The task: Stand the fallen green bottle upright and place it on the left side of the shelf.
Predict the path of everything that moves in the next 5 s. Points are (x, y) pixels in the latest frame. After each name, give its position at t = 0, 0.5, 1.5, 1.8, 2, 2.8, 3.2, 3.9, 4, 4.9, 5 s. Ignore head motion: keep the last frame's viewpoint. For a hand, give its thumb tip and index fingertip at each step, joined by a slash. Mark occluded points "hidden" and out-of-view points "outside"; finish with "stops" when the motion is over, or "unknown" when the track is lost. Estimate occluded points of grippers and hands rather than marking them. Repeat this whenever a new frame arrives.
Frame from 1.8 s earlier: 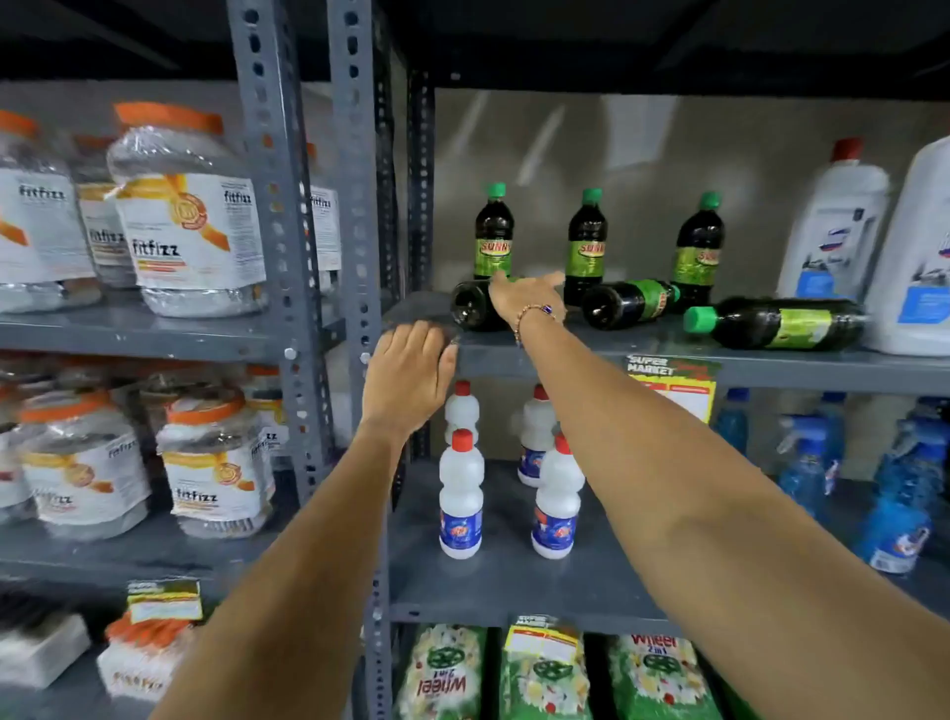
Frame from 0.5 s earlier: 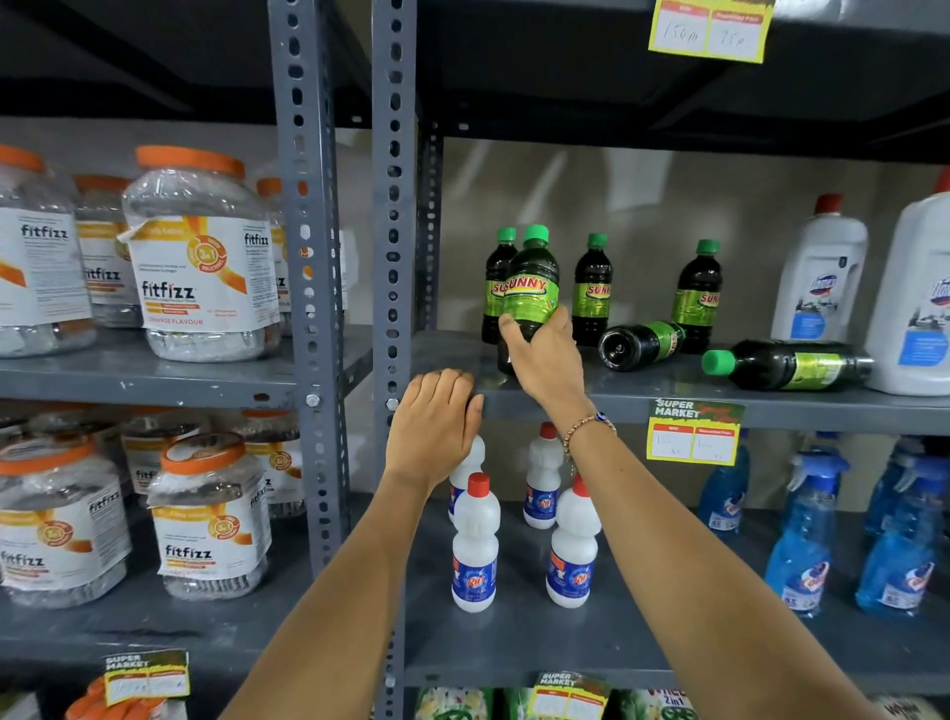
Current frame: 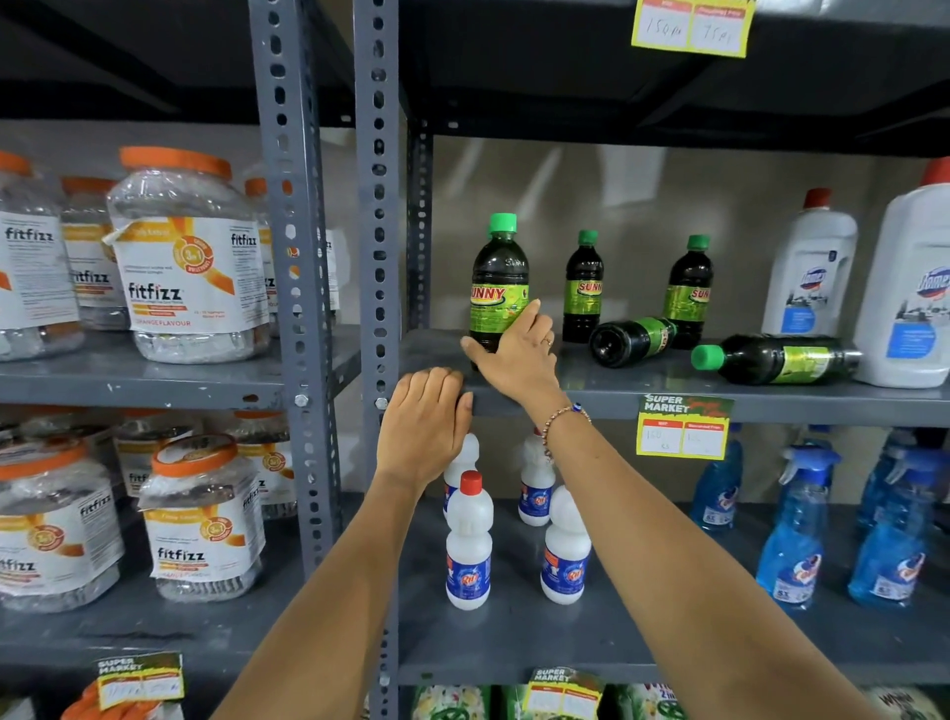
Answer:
left hand: (463, 389)/(448, 382) (463, 389)/(449, 382) (462, 389)/(449, 383) (462, 390)/(449, 383) (463, 389)/(450, 384) (463, 389)/(452, 383) (465, 391)/(452, 387) (481, 357)/(481, 342) (488, 362)/(488, 342) (504, 368)/(489, 339) (504, 367)/(488, 338)
right hand: (465, 340)/(536, 302) (472, 352)/(516, 323) (467, 353)/(518, 321) (471, 351)/(522, 321) (471, 350)/(520, 317) (467, 362)/(522, 318) (472, 362)/(519, 322) (490, 358)/(504, 329) (492, 358)/(508, 329) (509, 364)/(522, 330) (509, 364)/(522, 330)

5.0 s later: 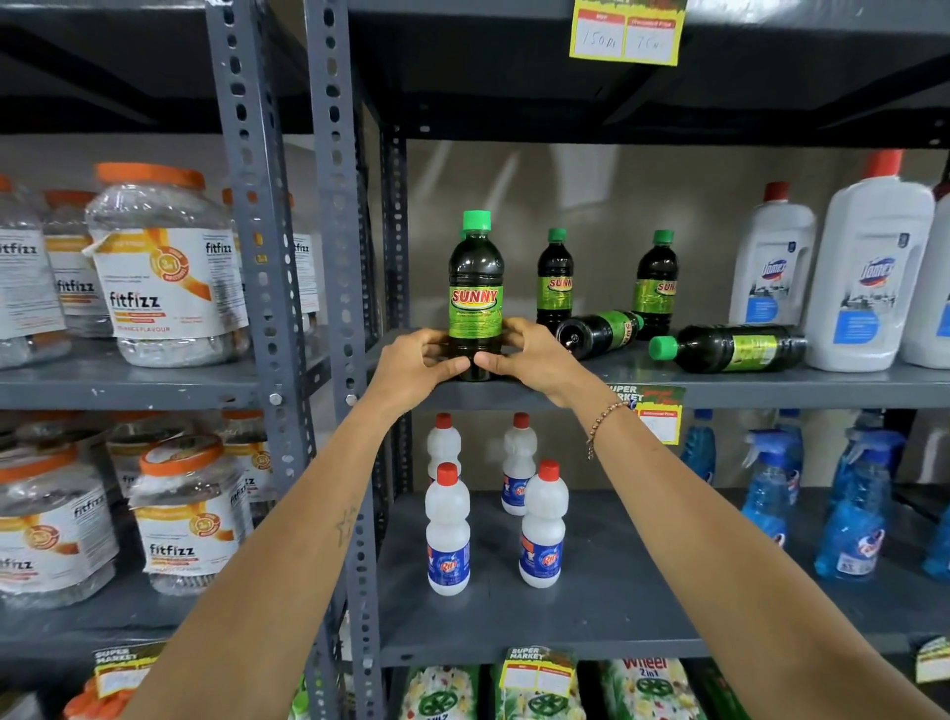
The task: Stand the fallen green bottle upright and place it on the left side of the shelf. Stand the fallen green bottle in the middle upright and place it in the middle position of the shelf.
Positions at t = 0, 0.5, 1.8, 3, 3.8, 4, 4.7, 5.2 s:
dark green Sunny bottle: (598, 333) (598, 331) (575, 310) (578, 297) stops
left hand: (467, 362)/(454, 335) (523, 360)/(522, 371) (561, 385)/(546, 376) stops
right hand: (471, 360)/(487, 327) (578, 313)/(592, 316) (563, 317)/(587, 323) (583, 339)/(598, 332) (582, 354)/(613, 310) (582, 354)/(611, 310) (577, 357)/(624, 307) (571, 357)/(615, 315)

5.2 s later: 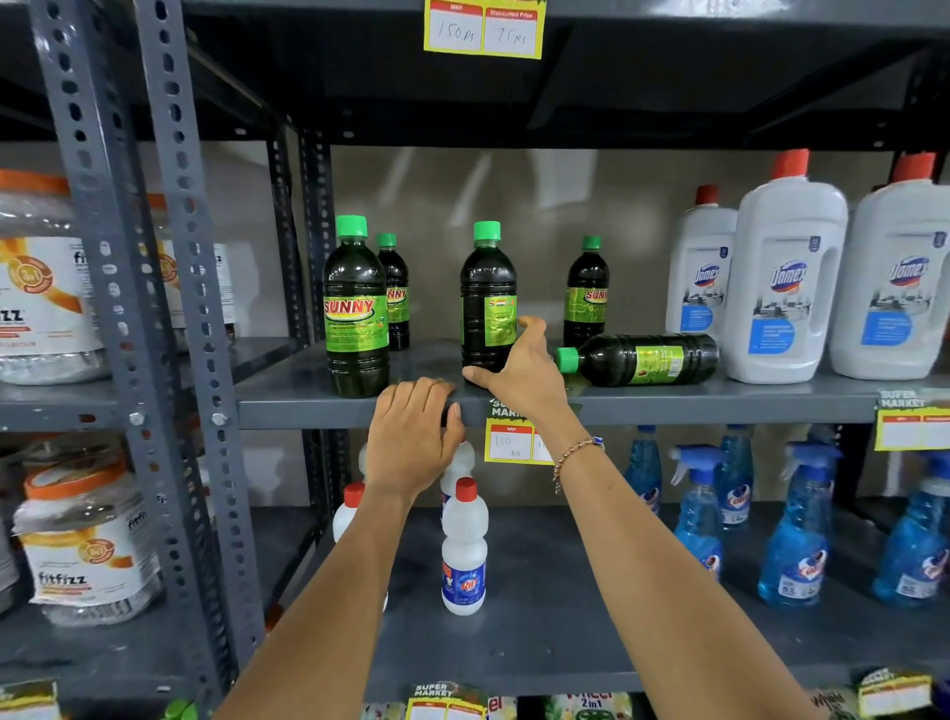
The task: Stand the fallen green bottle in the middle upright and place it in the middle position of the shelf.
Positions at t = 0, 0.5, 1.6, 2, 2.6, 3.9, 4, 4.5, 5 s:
left hand: (450, 403)/(440, 394) (449, 403)/(439, 394) (449, 404)/(441, 392) (450, 403)/(440, 392) (452, 402)/(446, 393) (485, 369)/(468, 350) (484, 371)/(468, 351) (483, 370)/(465, 359) (467, 353)/(451, 343)
right hand: (466, 371)/(517, 325) (462, 364)/(529, 323) (469, 374)/(514, 339) (471, 374)/(514, 337) (467, 374)/(514, 342) (504, 378)/(497, 349) (502, 378)/(497, 347) (506, 381)/(505, 347) (570, 351)/(571, 338)

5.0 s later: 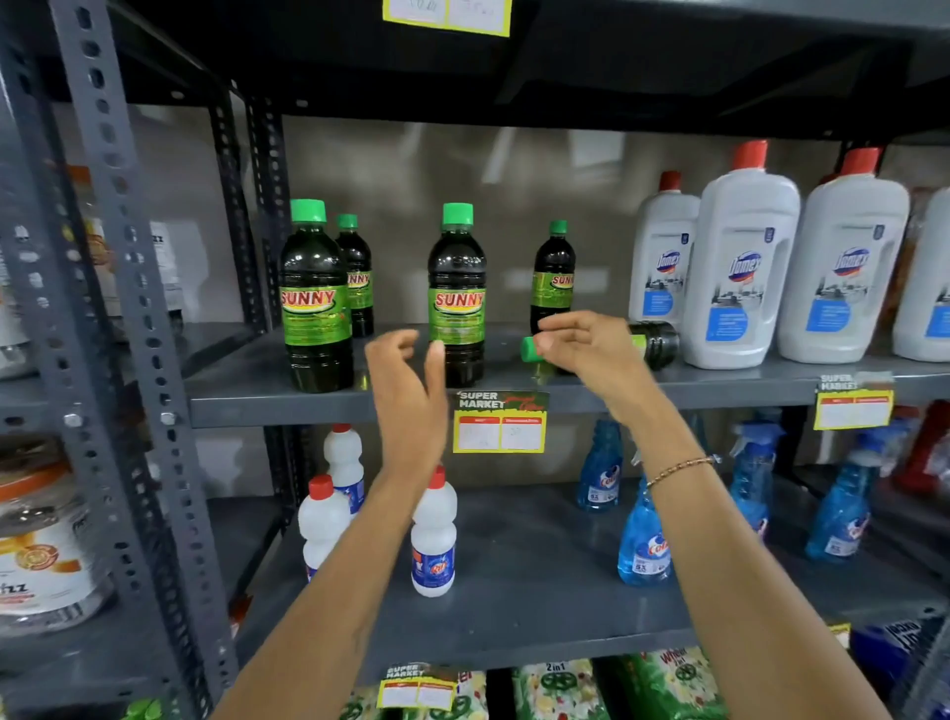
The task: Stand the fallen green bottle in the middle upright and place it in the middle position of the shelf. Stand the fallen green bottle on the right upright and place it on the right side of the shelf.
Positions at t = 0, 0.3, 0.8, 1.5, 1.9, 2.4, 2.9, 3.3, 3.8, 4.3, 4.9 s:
dark green Sunny bottle: (631, 346) (631, 346) (631, 346) (631, 346) (631, 346) (592, 314) (605, 290) (603, 293) (593, 295) stops
left hand: (436, 346)/(419, 335) (445, 365)/(427, 334) (448, 373)/(429, 335) (435, 347)/(422, 325) (556, 371)/(548, 379) (561, 387)/(537, 382) stops
right hand: (539, 342)/(540, 329) (472, 368)/(475, 351) (476, 371)/(477, 350) (503, 343)/(508, 319) (620, 365)/(592, 308) (584, 340)/(591, 294) (587, 296)/(605, 284) (575, 331)/(602, 306) (569, 356)/(601, 316) (568, 351)/(603, 315) (566, 354)/(591, 328)

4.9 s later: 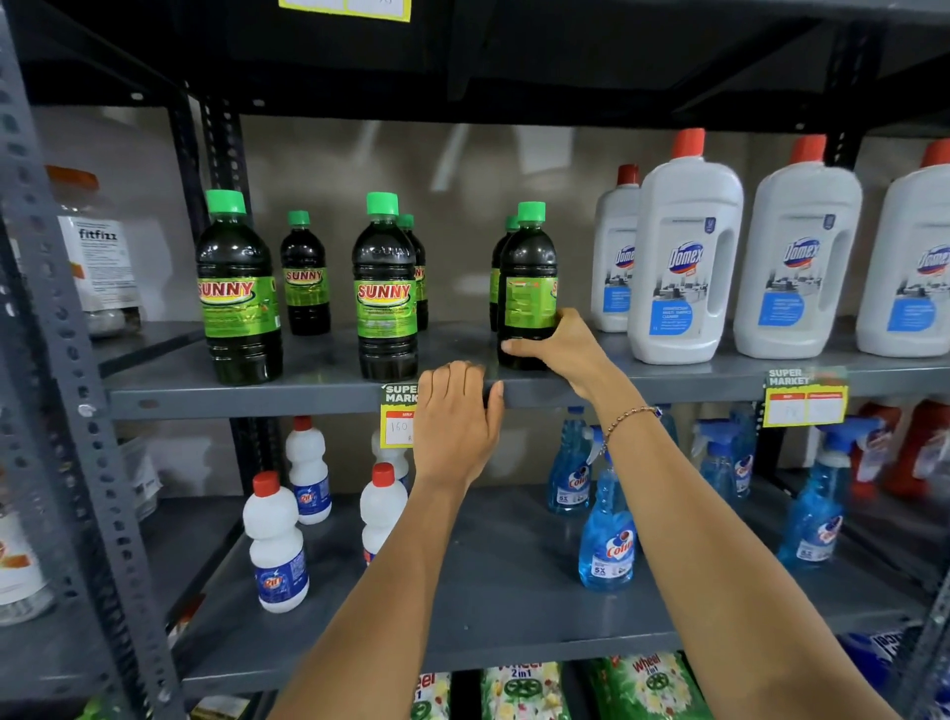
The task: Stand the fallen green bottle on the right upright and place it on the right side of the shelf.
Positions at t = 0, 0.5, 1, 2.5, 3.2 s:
dark green Sunny bottle: (527, 288) (525, 286) (526, 285) (547, 288) (552, 289)
left hand: (490, 381)/(471, 381) (490, 382)/(471, 376) (490, 383)/(471, 376) (541, 368)/(513, 333) (545, 368)/(516, 331)
right hand: (501, 348)/(533, 322) (497, 344)/(543, 310) (501, 352)/(541, 311) (551, 357)/(552, 331) (553, 356)/(555, 330)

